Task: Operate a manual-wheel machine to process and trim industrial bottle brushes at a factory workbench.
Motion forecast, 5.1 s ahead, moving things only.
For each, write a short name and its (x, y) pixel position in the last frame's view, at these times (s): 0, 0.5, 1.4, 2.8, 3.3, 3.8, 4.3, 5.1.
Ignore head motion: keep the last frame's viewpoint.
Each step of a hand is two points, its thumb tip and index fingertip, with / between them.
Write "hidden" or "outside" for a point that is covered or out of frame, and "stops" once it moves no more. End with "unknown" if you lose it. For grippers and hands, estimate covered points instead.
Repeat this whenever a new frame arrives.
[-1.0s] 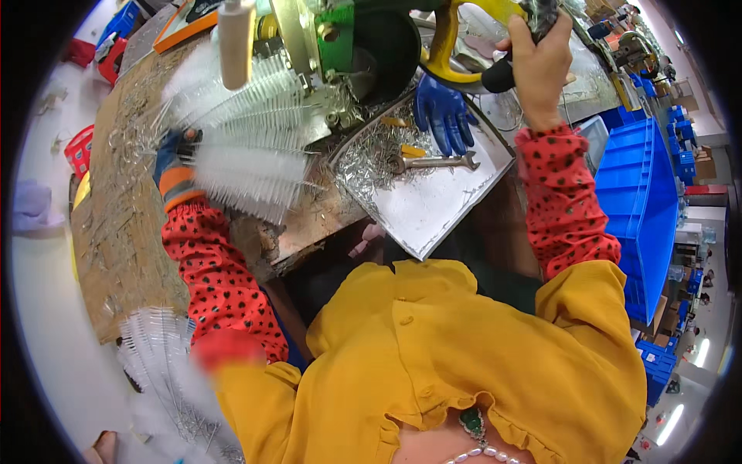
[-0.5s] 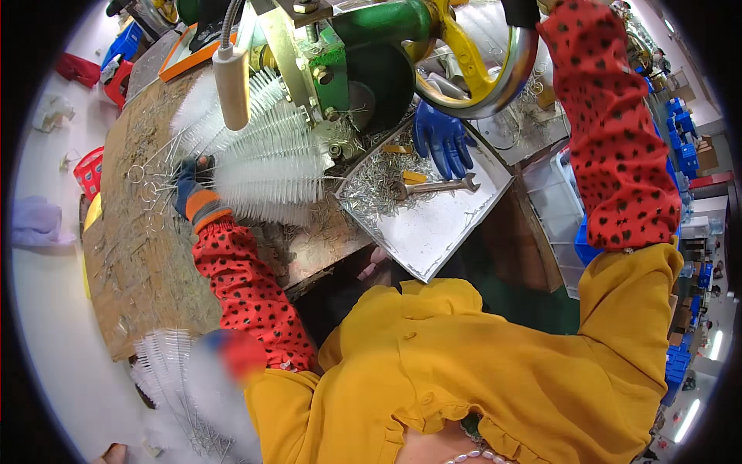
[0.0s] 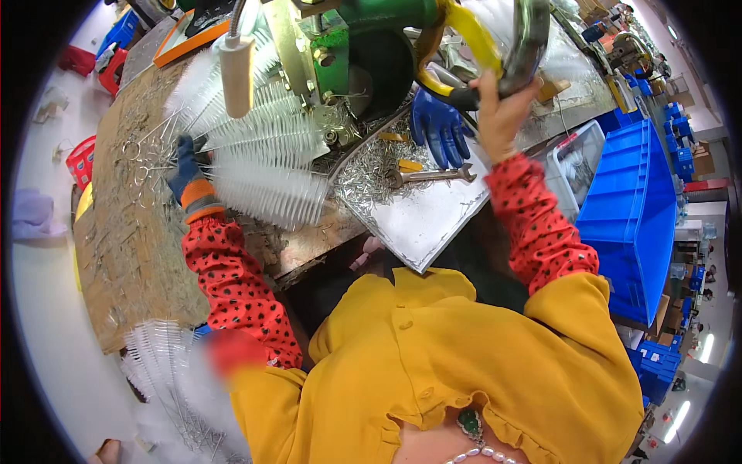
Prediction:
bunch of white bottle brushes: (241, 142) (242, 130) (243, 136) (234, 138) (230, 126) (240, 136) (238, 122) (237, 126)
yellow hand wheel with black taped handle: (481, 46) (494, 45) (481, 44) (466, 41) (475, 43) (465, 34) (482, 37) (483, 44)
left hand: (183, 135)/(190, 137) (180, 132)/(191, 130) (203, 152)/(203, 141) (191, 141)/(189, 145) (185, 130)/(182, 133) (201, 150)/(204, 148) (205, 149)/(199, 145) (201, 136)/(192, 130)
right hand: (494, 61)/(519, 57) outside (503, 37)/(522, 33) (501, 17)/(524, 9) (509, 24)/(524, 22) outside (496, 52)/(520, 46) outside

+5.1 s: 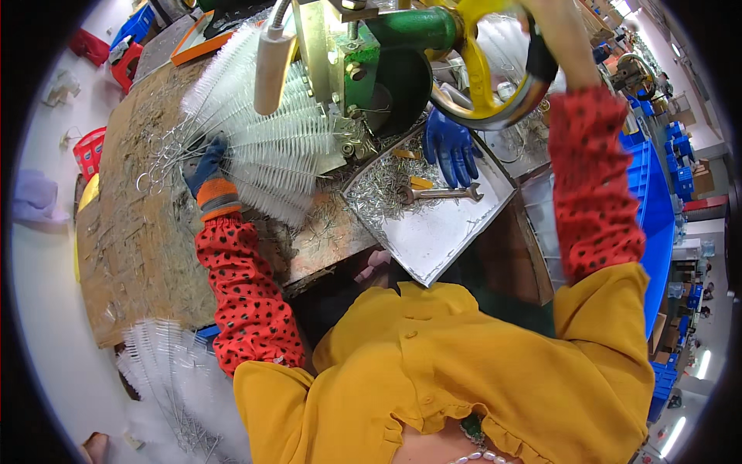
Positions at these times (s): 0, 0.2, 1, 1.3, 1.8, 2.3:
bunch of white bottle brushes: (249, 133) (245, 131) (234, 122) (239, 131) (233, 118) (236, 118)
left hand: (214, 141)/(205, 134) (206, 148)/(201, 142) (202, 128)/(192, 126) (202, 133)/(196, 128) (194, 136)/(195, 126) (213, 126)/(191, 134)
right hand: (521, 0)/(530, 2) (498, 91)/(521, 87) outside (503, 83)/(523, 77) (518, 37)/(530, 35) (521, 23)/(536, 14)

